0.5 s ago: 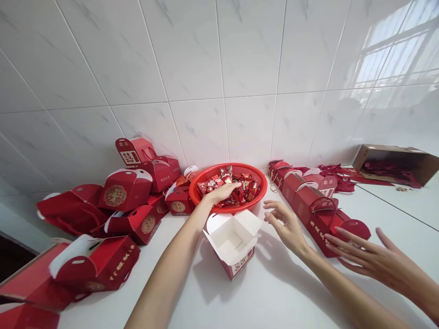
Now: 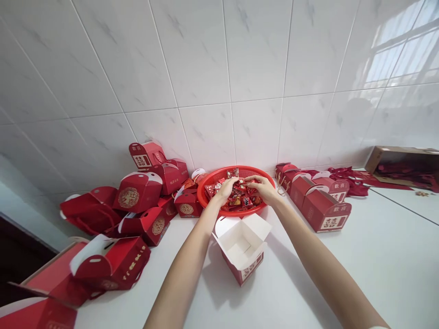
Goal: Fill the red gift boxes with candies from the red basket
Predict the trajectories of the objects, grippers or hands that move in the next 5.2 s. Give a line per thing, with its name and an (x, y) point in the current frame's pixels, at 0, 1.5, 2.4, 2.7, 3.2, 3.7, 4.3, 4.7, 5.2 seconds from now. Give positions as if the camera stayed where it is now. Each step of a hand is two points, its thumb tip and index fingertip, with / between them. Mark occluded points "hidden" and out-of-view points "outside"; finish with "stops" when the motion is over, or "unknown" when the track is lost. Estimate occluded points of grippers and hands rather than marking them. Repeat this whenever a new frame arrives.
left hand: (237, 179)/(246, 178) (231, 191)/(235, 184) (244, 200)/(240, 197) (250, 186)/(242, 189) (248, 182)/(246, 180) (251, 186)/(248, 180) (249, 184)/(246, 176) (249, 186)/(244, 172) (250, 186)/(246, 175)
right hand: (245, 184)/(244, 181) (250, 182)/(253, 176) (247, 182)/(252, 180) (248, 180)/(251, 175) (249, 178)/(254, 177) (248, 176)/(255, 177) (250, 174)/(254, 178) stops

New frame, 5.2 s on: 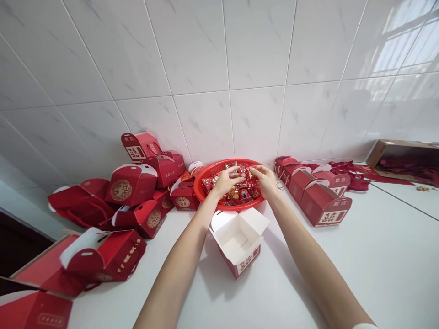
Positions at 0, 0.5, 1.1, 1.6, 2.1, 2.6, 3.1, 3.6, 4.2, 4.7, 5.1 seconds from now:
left hand: (248, 179)/(244, 168) (247, 174)/(243, 173) (247, 184)/(249, 183) (241, 208)/(248, 205) (234, 191)/(239, 189) (230, 176)/(234, 182) (245, 199)/(248, 201) (244, 205)/(250, 206) (237, 175)/(240, 180) (231, 172)/(233, 170) (236, 192)/(238, 189)

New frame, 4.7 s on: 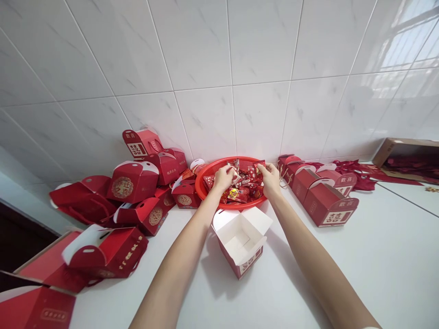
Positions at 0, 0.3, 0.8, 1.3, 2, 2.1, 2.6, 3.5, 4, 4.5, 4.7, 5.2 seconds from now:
bunch of red wrapped candies: (260, 165) (260, 166) (260, 165) (260, 166) (259, 166) (260, 166) (258, 167) (253, 172) (253, 173) (256, 170) stops
left hand: (233, 170)/(235, 168) (238, 190)/(240, 187) (232, 201)/(229, 192) (230, 203)/(234, 194) (240, 181)/(235, 183) (241, 175)/(234, 180) (238, 175)/(239, 177) (247, 175)/(247, 176) (242, 169)/(242, 174) (226, 191)/(227, 187) (227, 196)/(227, 190) (229, 203)/(226, 197)
right hand: (258, 163)/(260, 165) (258, 163)/(260, 165) (258, 164)/(259, 165) (258, 164)/(259, 166) (257, 164)/(259, 166) (258, 164)/(259, 166) (255, 164)/(258, 167) (249, 167)/(254, 170) (247, 172)/(249, 172) (252, 169)/(252, 168) stops

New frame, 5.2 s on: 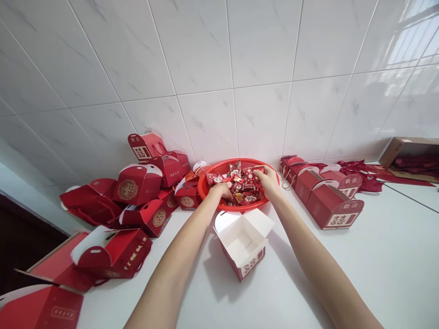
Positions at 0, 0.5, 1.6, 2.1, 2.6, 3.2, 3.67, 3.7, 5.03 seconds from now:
left hand: (232, 205)/(229, 199) (233, 195)/(231, 191) (233, 206)/(236, 189) (235, 194)/(235, 182) (241, 175)/(239, 171) (242, 176)/(238, 175) (225, 180)/(230, 179) (226, 182)/(231, 181) (226, 207)/(230, 202)

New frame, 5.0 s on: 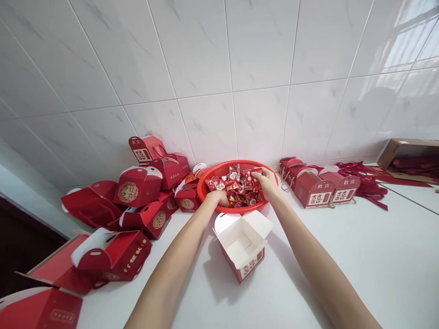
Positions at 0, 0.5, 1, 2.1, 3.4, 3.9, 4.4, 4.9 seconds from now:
left hand: (226, 208)/(229, 204) (227, 213)/(229, 208) (234, 209)/(233, 201) (234, 174)/(233, 176) (231, 203)/(230, 197) (236, 183)/(235, 174) stops

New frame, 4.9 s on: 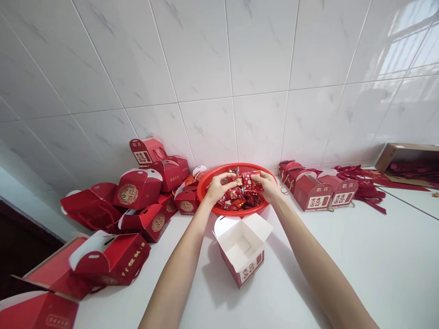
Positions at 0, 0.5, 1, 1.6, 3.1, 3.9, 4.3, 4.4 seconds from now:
left hand: (237, 183)/(237, 177) (225, 184)/(232, 184) (226, 195)/(228, 192) (226, 203)/(226, 198) (236, 187)/(232, 176) (234, 201)/(239, 183) (240, 190)/(239, 183) (242, 187)/(240, 181)

